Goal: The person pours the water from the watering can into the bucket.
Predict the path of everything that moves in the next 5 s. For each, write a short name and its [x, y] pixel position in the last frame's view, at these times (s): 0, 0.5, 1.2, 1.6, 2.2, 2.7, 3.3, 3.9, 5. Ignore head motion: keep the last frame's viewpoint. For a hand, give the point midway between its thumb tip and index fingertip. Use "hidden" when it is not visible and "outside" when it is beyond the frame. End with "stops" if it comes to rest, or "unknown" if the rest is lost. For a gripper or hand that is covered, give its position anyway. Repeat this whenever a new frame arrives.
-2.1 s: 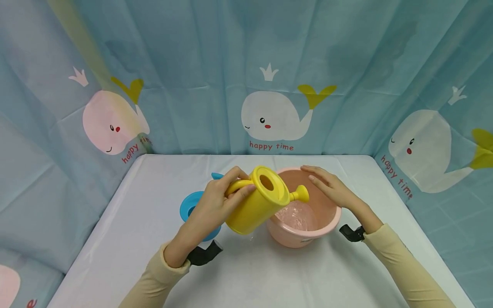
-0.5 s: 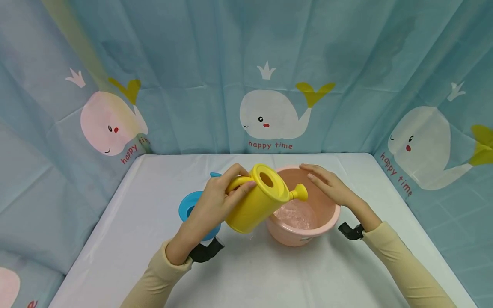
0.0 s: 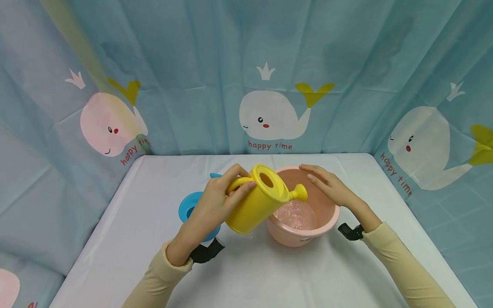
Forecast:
left hand: [247, 184] [248, 184] [249, 183] [250, 182] [256, 182] [257, 181] [256, 182] [257, 181] [253, 172]

